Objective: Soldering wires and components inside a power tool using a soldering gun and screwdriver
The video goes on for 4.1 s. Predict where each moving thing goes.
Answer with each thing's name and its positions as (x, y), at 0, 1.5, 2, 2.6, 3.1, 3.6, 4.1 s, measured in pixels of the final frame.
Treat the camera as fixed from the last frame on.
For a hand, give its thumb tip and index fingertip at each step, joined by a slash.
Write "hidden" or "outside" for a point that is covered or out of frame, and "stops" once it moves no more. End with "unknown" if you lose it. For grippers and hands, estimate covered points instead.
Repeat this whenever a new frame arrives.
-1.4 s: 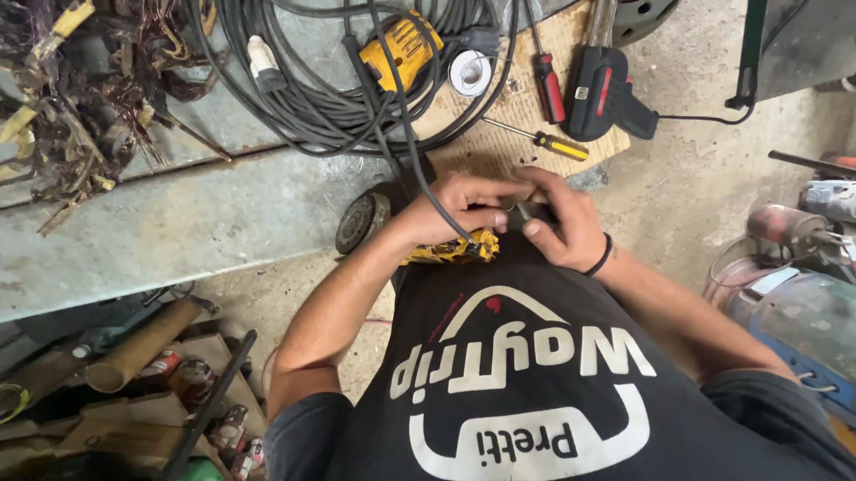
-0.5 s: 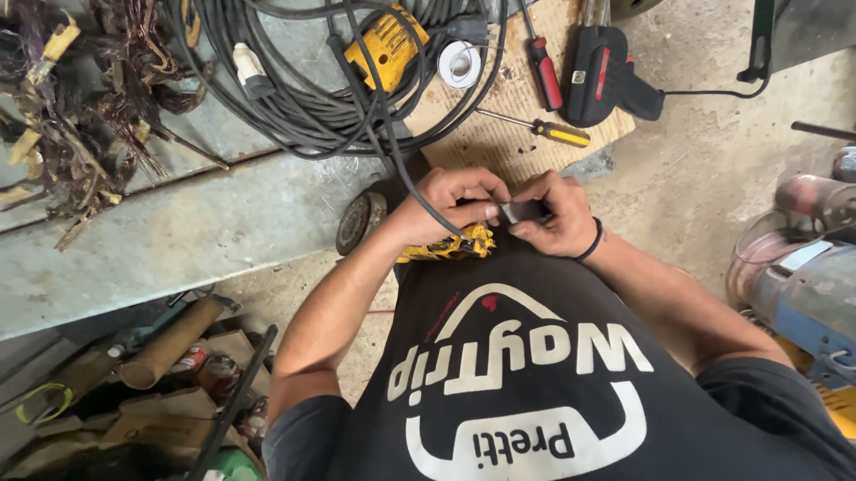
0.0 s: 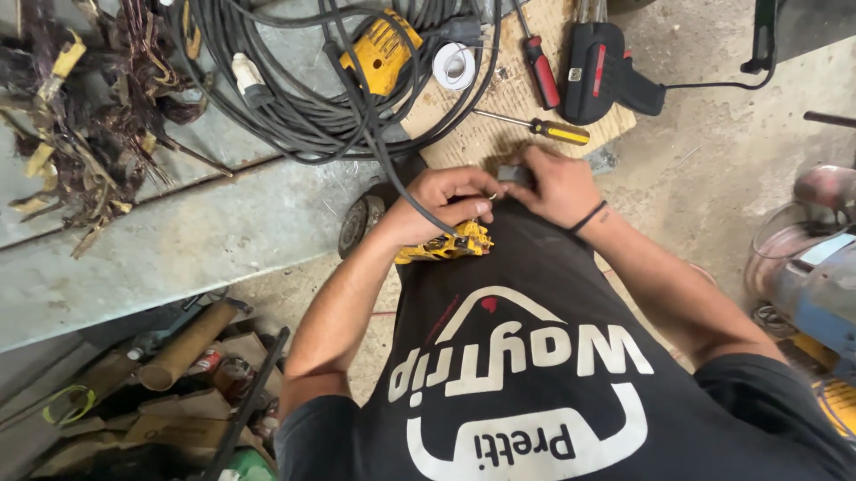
yellow angle grinder: (415, 247) (426, 246) (418, 246) (444, 210) (443, 201) (447, 200) (413, 211)
black soldering gun: (597, 73) (597, 73) (597, 73) (597, 73) (597, 73) (596, 58) (592, 53)
small steel knife blade: (512, 174) (512, 152) stops
left hand: (490, 206)/(502, 191) (502, 196)/(509, 190) (489, 198)/(492, 188) (509, 156)/(510, 147) (496, 142)/(492, 140) (494, 135)/(489, 130) (489, 170)/(490, 158)
right hand: (506, 188)/(522, 164) (533, 163)/(546, 154) (524, 143)/(528, 143) (523, 147)/(532, 138) (547, 131)/(550, 127) (651, 99)/(656, 28) (634, 76)/(645, 42)

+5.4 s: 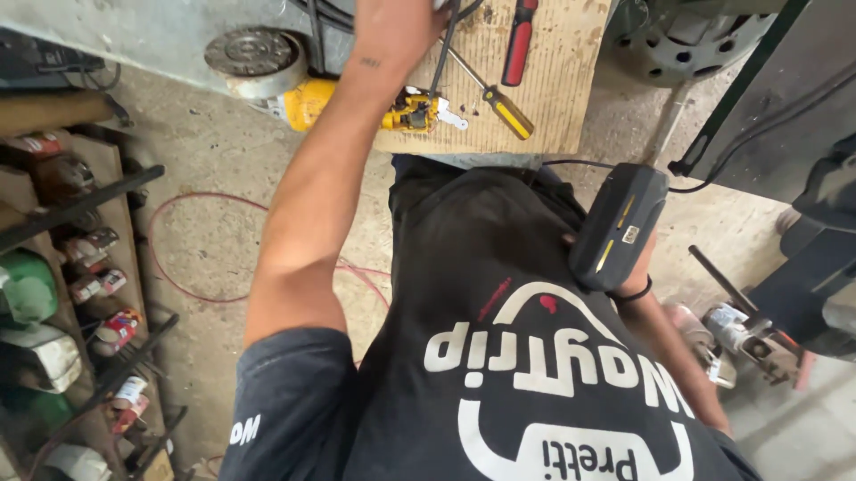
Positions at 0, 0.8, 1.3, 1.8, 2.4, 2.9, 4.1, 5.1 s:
black soldering gun: (622, 224) (648, 193) (643, 206) (615, 211) (621, 198) (633, 189) (576, 119) (575, 97)
left hand: (425, 30)/(412, 15) (484, 178)/(474, 157) (500, 149)/(495, 140) (500, 133)/(504, 120) (509, 103)/(484, 110) (496, 106)/(503, 102) (438, 117)/(432, 111) (435, 100)/(434, 123)
right hand: (557, 243)/(582, 220) (599, 236)/(593, 196) (599, 236)/(605, 210) (585, 238)/(592, 211) (592, 230)/(594, 202) (599, 230)/(600, 202) (570, 182)/(552, 162) (569, 162)/(557, 148)

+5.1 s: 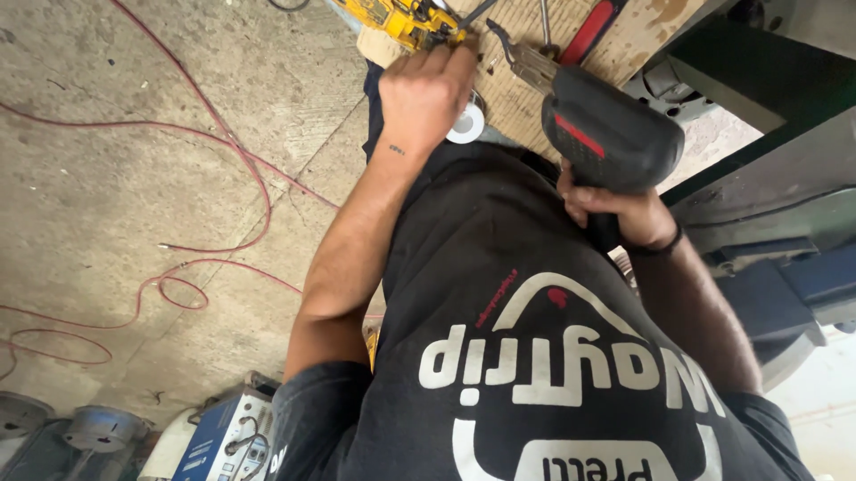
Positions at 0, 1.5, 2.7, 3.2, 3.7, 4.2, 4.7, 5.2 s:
black soldering gun: (611, 131) (633, 113) (667, 85) (664, 88) stops
left hand: (476, 48)/(459, 74) (467, 43)/(466, 65) (480, 39)/(465, 65) (475, 48)/(464, 63) stops
right hand: (575, 195)/(564, 170) (609, 181)/(583, 155) (659, 148)/(615, 136) (655, 151)/(611, 136) (651, 155)/(608, 139) stops

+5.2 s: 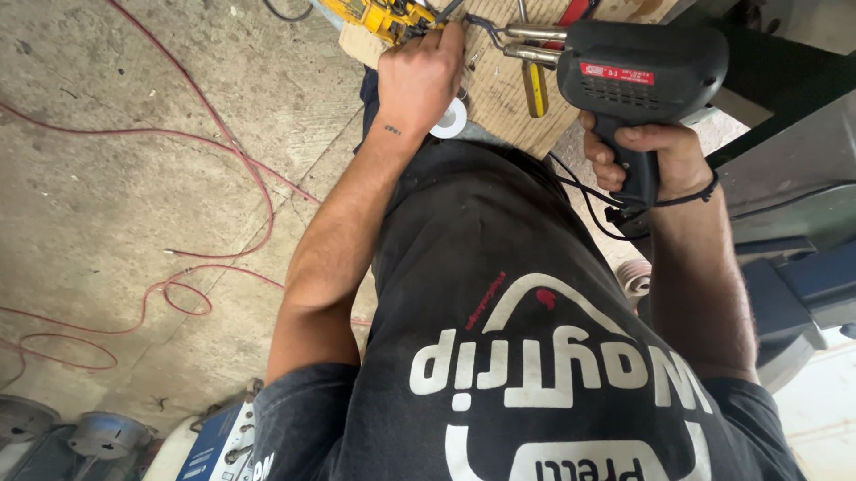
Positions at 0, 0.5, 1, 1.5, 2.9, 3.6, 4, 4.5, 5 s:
black soldering gun: (638, 75) (638, 75) (637, 75) (637, 75) (638, 76) (645, 124) (641, 166) (605, 206) (576, 191)
left hand: (445, 41)/(449, 47) (445, 40)/(448, 48) (445, 41)/(449, 44) (450, 38)/(447, 47) (444, 45)/(447, 47) (433, 63)/(430, 50) (431, 78)/(435, 73) (447, 55)/(451, 45) (436, 51)/(446, 48)
right hand: (627, 140)/(586, 127) (625, 141)/(587, 128) (625, 142)/(587, 127) (627, 142)/(586, 127) (626, 141)/(587, 128) (613, 197)/(588, 161) (608, 234)/(585, 202) (565, 260)/(555, 222) (536, 243)/(529, 211)

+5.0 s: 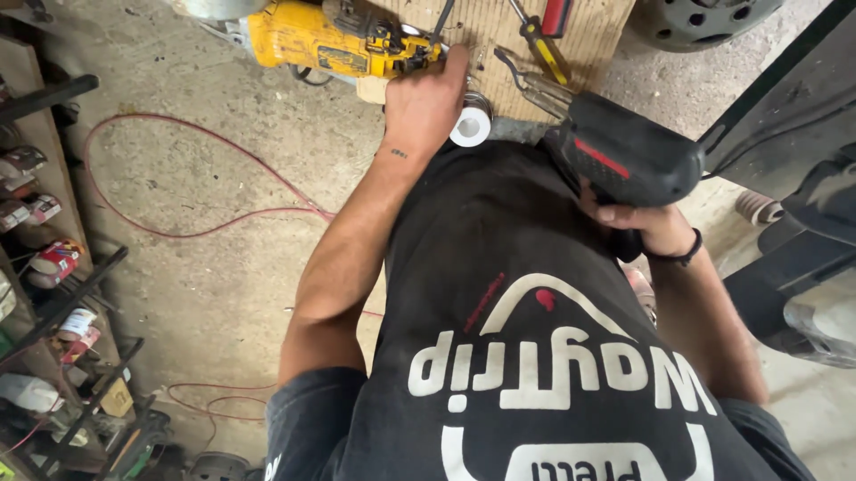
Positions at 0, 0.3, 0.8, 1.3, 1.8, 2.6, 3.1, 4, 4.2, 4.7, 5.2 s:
black soldering gun: (629, 150) (623, 137) (624, 119) (608, 95) (616, 99) (619, 94) (619, 92) (644, 76) (635, 74) (639, 71) (626, 75)
left hand: (447, 69)/(455, 63) (445, 69)/(456, 47) (442, 72)/(458, 46) (450, 62)/(453, 64) (450, 60)/(455, 65) (450, 61)/(452, 71) (450, 63)/(455, 68) (457, 54)/(451, 68) (452, 63)/(455, 66) (453, 71)/(457, 64) (448, 64)/(453, 66)
right hand: (601, 215)/(586, 185) (600, 203)/(582, 174) (604, 189)/(588, 168) (592, 177)/(614, 191) (601, 178)/(606, 178) (605, 175)/(611, 177) (607, 173)/(600, 158) (637, 154)/(609, 134) (629, 153)/(604, 133) (628, 155)/(616, 148) (620, 156)/(619, 158)

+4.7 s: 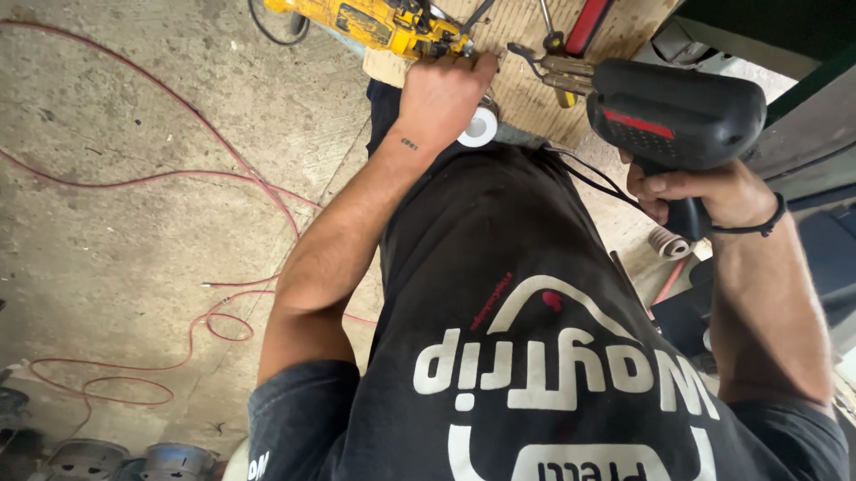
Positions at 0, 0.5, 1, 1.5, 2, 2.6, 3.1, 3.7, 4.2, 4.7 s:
black soldering gun: (671, 115) (661, 117) (661, 116) (660, 118) (669, 113) (686, 98) (689, 93) (689, 96) (687, 99) (680, 107)
right hand: (649, 191)/(632, 181) (643, 190)/(635, 191) (639, 190)/(637, 195) (638, 190)/(628, 184) (653, 185)/(627, 164) (678, 166)/(636, 145) (683, 161)/(640, 144) (681, 163)/(639, 136) (680, 165)/(640, 147) (669, 175)/(633, 152)

